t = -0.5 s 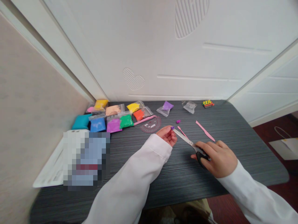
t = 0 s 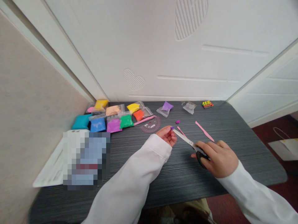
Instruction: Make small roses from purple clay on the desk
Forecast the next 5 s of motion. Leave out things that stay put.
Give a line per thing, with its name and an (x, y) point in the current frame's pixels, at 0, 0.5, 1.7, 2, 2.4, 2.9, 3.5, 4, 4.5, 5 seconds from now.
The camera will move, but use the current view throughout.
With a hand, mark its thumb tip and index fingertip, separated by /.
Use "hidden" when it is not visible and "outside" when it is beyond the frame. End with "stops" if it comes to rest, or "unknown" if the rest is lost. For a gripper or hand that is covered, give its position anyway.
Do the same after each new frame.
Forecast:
black-handled scissors: (194, 146) (195, 146) (197, 151) (197, 152) (195, 154) (192, 157) (189, 157) stops
small violet clay rose: hidden (172, 128) (174, 134) (173, 135) (171, 138) (167, 140) (164, 143) (164, 144) stops
right hand: (196, 155)/(196, 145) (200, 153)/(197, 144) (201, 158)/(200, 149) (199, 159)/(198, 150) (198, 160)/(196, 152) (195, 162)/(193, 154) (192, 162)/(191, 153) (192, 163)/(189, 154) (191, 165)/(189, 156) (191, 166)/(190, 156)

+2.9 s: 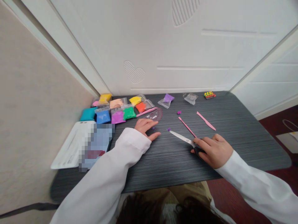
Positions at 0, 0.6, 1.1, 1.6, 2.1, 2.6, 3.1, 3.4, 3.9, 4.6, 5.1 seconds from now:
black-handled scissors: (193, 144) (189, 144) (188, 145) (188, 146) (188, 146) (224, 133) (226, 128) stops
small violet clay rose: (169, 130) (166, 133) (165, 133) (165, 134) (165, 135) (162, 131) (161, 130) (164, 128) (168, 129) stops
magenta clay rose cluster: (179, 113) (179, 113) (179, 113) (179, 113) (179, 113) (179, 113) (179, 113) (179, 113) (179, 112) (169, 122) (168, 122)
left hand: (157, 130)/(156, 123) (164, 133)/(163, 128) (164, 133)/(164, 129) (165, 135)/(165, 131) (164, 135)/(165, 131) (161, 132)/(162, 129) (160, 131)/(161, 128) (164, 130)/(165, 127) (167, 132)/(169, 129) (169, 130)/(169, 126) (170, 129)/(169, 126)
right hand: (196, 149)/(194, 142) (192, 149)/(192, 142) (193, 150)/(190, 143) (191, 152)/(190, 143) (192, 153)/(191, 144) (222, 139)/(225, 132) (229, 127)/(228, 126) (191, 116)/(190, 113) (179, 114)/(179, 111) (172, 128)/(170, 122) (171, 128)/(168, 122)

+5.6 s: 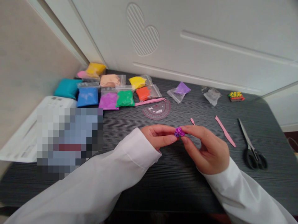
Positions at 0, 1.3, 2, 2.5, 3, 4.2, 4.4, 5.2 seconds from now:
magenta clay rose cluster: (180, 132) (178, 131) (179, 133) (180, 137) (181, 140) (182, 139) (182, 138) (189, 132)
right hand: (184, 140)/(181, 131) (183, 141)/(181, 130) (182, 141)/(181, 134) (183, 147)/(186, 135) (182, 150)/(184, 135) (183, 150)/(184, 135) (184, 148)/(184, 133) (187, 142)/(189, 130)

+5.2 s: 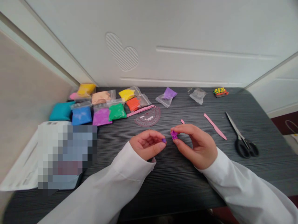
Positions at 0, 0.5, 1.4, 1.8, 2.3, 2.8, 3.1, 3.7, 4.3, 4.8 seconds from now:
small violet clay rose: (164, 141) (164, 141) (165, 141) (165, 141) (165, 142) (161, 138) (127, 117) (147, 133) stops
magenta clay rose cluster: (174, 134) (185, 127) (183, 127) (181, 129) (179, 130) (191, 112) (188, 114) stops
left hand: (169, 145)/(164, 140) (169, 145)/(163, 139) (169, 145)/(164, 140) (170, 144)/(164, 140) (169, 145)/(163, 140) (163, 140)/(158, 137) (131, 121)/(130, 117) (149, 132)/(147, 131) stops
right hand: (177, 144)/(174, 132) (188, 130)/(185, 122) (185, 132)/(182, 122) (183, 135)/(181, 125) (180, 137)/(179, 127) (192, 115)/(190, 109) (187, 117)/(186, 112) (190, 115)/(189, 109) (200, 108)/(199, 103) (203, 107)/(202, 102)

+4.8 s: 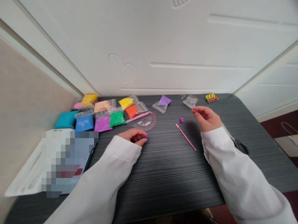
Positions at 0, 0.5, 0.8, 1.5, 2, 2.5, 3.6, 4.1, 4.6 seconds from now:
small violet clay rose: (147, 137) (158, 141) (160, 143) (160, 144) (161, 143) (160, 142) (174, 118) stops
left hand: (146, 136)/(145, 135) (160, 144)/(157, 141) (163, 147)/(159, 142) (163, 147)/(158, 143) (163, 147)/(159, 142) (161, 143)/(158, 141) (173, 118)/(169, 116) (158, 106)/(160, 103) (52, 125)/(51, 120)
right hand: (194, 112)/(193, 108) (163, 148)/(159, 139) (164, 146)/(161, 145) (164, 147)/(163, 147) (164, 147)/(161, 145) (164, 146)/(163, 145) (165, 149)/(164, 147) (167, 143)/(166, 138) (162, 135)/(163, 128)

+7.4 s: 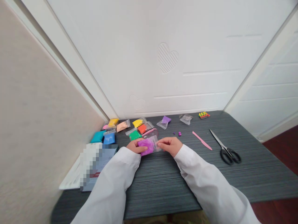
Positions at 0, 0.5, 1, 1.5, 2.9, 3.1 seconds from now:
bag of magenta clay: (148, 146) (147, 140) (150, 138) (148, 139) (150, 146) (150, 146)
left hand: (146, 144)/(149, 141) (145, 139)/(146, 135) (151, 145)/(152, 144) (153, 146)/(154, 146) (155, 148)/(157, 148) (155, 147)/(157, 147)
right hand: (157, 145)/(155, 142) (155, 146)/(154, 143) (152, 149)/(150, 144) (152, 147)/(151, 142) (156, 147)/(156, 144) (156, 148)/(155, 145)

